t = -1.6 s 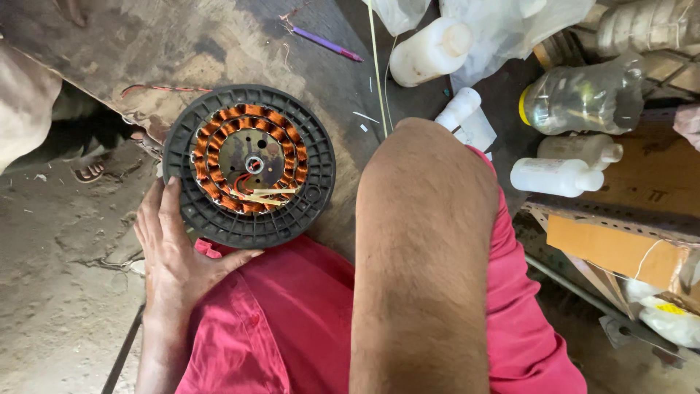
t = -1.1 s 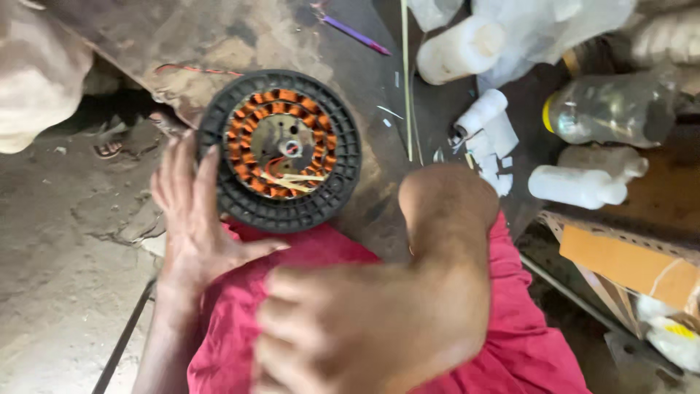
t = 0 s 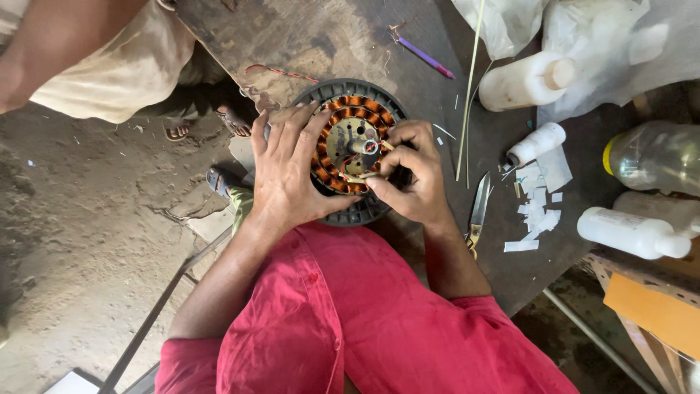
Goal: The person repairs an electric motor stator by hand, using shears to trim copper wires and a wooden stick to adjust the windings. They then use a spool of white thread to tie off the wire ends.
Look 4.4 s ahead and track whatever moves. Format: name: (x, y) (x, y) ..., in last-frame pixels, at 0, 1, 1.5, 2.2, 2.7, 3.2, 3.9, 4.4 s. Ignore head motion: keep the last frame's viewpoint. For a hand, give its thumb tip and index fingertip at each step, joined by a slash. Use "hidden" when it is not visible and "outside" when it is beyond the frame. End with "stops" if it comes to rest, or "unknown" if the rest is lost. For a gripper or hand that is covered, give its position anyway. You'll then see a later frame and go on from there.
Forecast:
copper-wound motor stator: (352, 146) (362, 149) (364, 153) (372, 149) (375, 148) (367, 151) (378, 146) (387, 148)
left hand: (355, 199)/(327, 110) (386, 156)/(384, 138) (387, 163)/(384, 148) (399, 162)/(390, 141) (409, 154)/(386, 145) (409, 147)/(389, 144) (415, 153)/(398, 156) (404, 130)/(402, 143)
right hand: (369, 183)/(384, 172) (376, 160)/(389, 162) (379, 162)/(389, 160) (373, 163)/(387, 153) (375, 163)/(383, 154) (393, 168)/(402, 156) (374, 166)/(387, 154) (377, 164)/(387, 156)

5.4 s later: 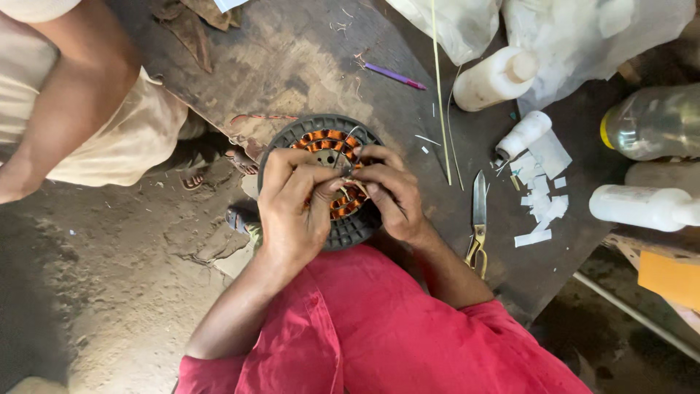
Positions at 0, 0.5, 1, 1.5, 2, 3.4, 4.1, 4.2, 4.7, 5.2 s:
copper-wound motor stator: (326, 175) (312, 183) (311, 182) (311, 181) (314, 181) (314, 187) (329, 176) (331, 178) (322, 175) (318, 176)
left hand: (337, 176)/(331, 172) (318, 173)/(314, 174) (325, 175)/(324, 163) (322, 184)/(326, 178) (328, 188)/(331, 177) (318, 194)/(321, 189) (340, 189)/(336, 181) (338, 191)/(334, 180) (347, 193)/(320, 190) (329, 200)/(332, 198)
right hand: (367, 187)/(357, 174) (349, 192)/(345, 181) (358, 177)/(347, 173) (337, 195)/(340, 183) (346, 194)/(343, 190) (342, 201)/(347, 191) (341, 188)/(341, 177) (343, 205)/(349, 182) (330, 216)/(346, 199) (337, 193)/(342, 184)

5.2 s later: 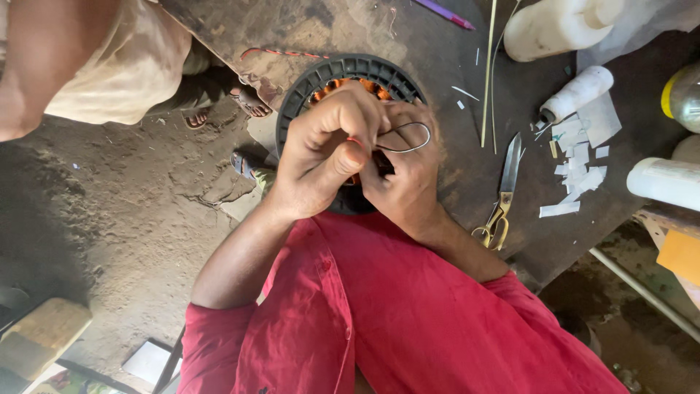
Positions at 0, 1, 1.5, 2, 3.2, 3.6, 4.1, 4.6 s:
spool of white thread: (576, 94) (576, 94) (576, 94) (576, 94) (599, 143) (551, 167) (610, 176) (641, 164)
length of white thread: hidden hidden hidden hidden hidden hidden (539, 201) (498, 187)
left hand: (356, 160)/(356, 155) (393, 125)/(357, 116) (389, 147)/(372, 116) (274, 192)/(285, 178) (459, 375)/outside (578, 372)/outside (528, 216)/(536, 180) (417, 210)/(421, 200)
right hand: (358, 146)/(366, 136) (343, 163)/(380, 98) (341, 189)/(369, 119) (363, 176)/(388, 116) (636, 144)/(654, 138) (576, 159)/(594, 147) (633, 213)/(642, 187) outside/(676, 163)

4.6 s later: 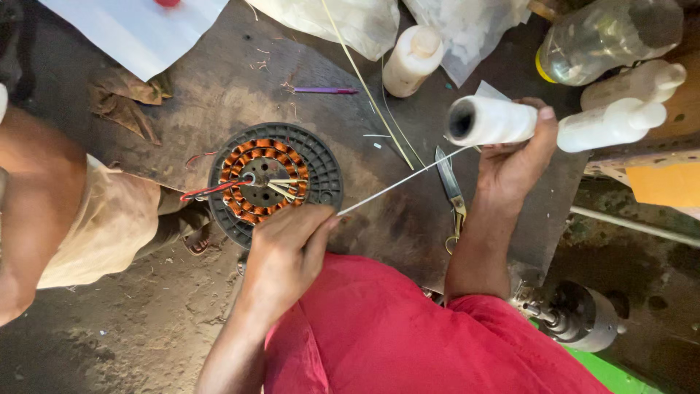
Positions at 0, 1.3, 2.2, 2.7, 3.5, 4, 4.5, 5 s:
spool of white thread: (494, 120) (306, 73) stops
brass-handled shears: (455, 200) (443, 201) (399, 229) (356, 141) (367, 125) (348, 122) stops
length of white thread: (399, 183) (299, 243) (291, 248) (307, 258) (302, 243) (311, 213) (317, 198) (315, 205)
left hand: (330, 224)/(329, 215) (256, 372)/(252, 362) (237, 380)/(241, 372) (281, 391)/(267, 387) (278, 346)/(270, 350) (304, 270)/(293, 274) (303, 225)/(207, 186) (283, 231)/(221, 170)
right hand: (560, 116)/(535, 108) (438, 216)/(451, 190) (400, 248)/(410, 254) (372, 159)/(370, 175) (367, 157)/(385, 148) (319, 280)/(300, 251) (307, 157)/(306, 151) (283, 179)/(279, 173)

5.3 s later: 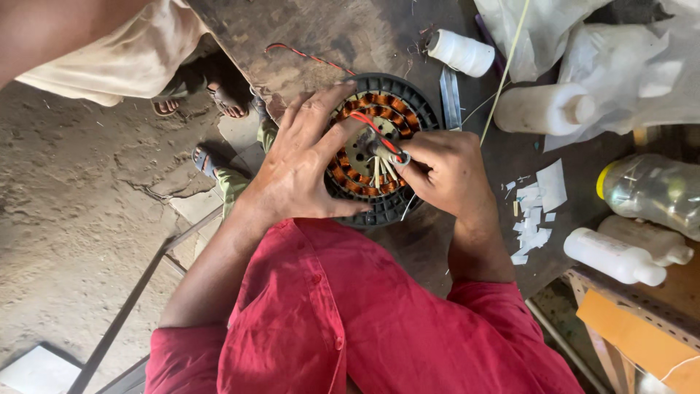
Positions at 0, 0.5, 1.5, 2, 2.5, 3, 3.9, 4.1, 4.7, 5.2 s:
copper-wound motor stator: (371, 146) (371, 142) (370, 136) (370, 136) (370, 136) (370, 136) (382, 139) (393, 127) (392, 146) (392, 146)
length of white thread: (408, 206) (407, 208) (355, 200) (364, 195) (387, 149) (404, 165) (408, 146) (419, 140) (391, 165) (407, 160)
left hand: (360, 204)/(363, 120) (363, 154)/(360, 143) (373, 194)/(365, 188) (379, 176)/(368, 176) (346, 160)/(339, 153) (363, 176)/(358, 162) (345, 212)/(334, 220) (318, 223)/(312, 216) (377, 220)/(367, 213) (354, 179)/(343, 175)
right hand: (395, 158)/(397, 148) (394, 154)/(396, 143) (380, 196)/(389, 193) (386, 199)/(401, 178) (450, 138)/(456, 137) (483, 155)/(469, 161) (487, 134)/(472, 143) (478, 166)/(464, 157) (377, 219)/(370, 205) (457, 83)/(454, 77)

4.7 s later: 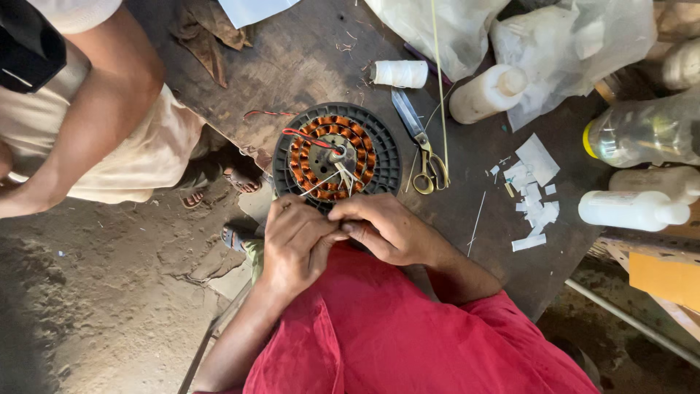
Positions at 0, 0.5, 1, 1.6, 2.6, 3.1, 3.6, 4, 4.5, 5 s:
length of white thread: (332, 176) (352, 171) (322, 189) (306, 139) (331, 188) (361, 189) (334, 186) (335, 192) (330, 183) (341, 198)
left hand: (346, 230)/(334, 226) (316, 200)/(306, 199) (308, 181)/(281, 141) (327, 203)/(300, 165) (329, 230)/(327, 225) (338, 252)/(329, 244) (317, 210)/(319, 192) (329, 222)/(333, 205) (324, 218)/(328, 202) (326, 212)/(334, 196)
right hand: (343, 228)/(332, 217) (382, 101)/(379, 97) (325, 176)/(336, 152) (353, 165)/(342, 145) (380, 185)/(382, 180) (399, 257)/(398, 255) (328, 246)/(358, 239) (338, 230)/(338, 222) (336, 192)/(341, 183) (354, 207)/(362, 202)

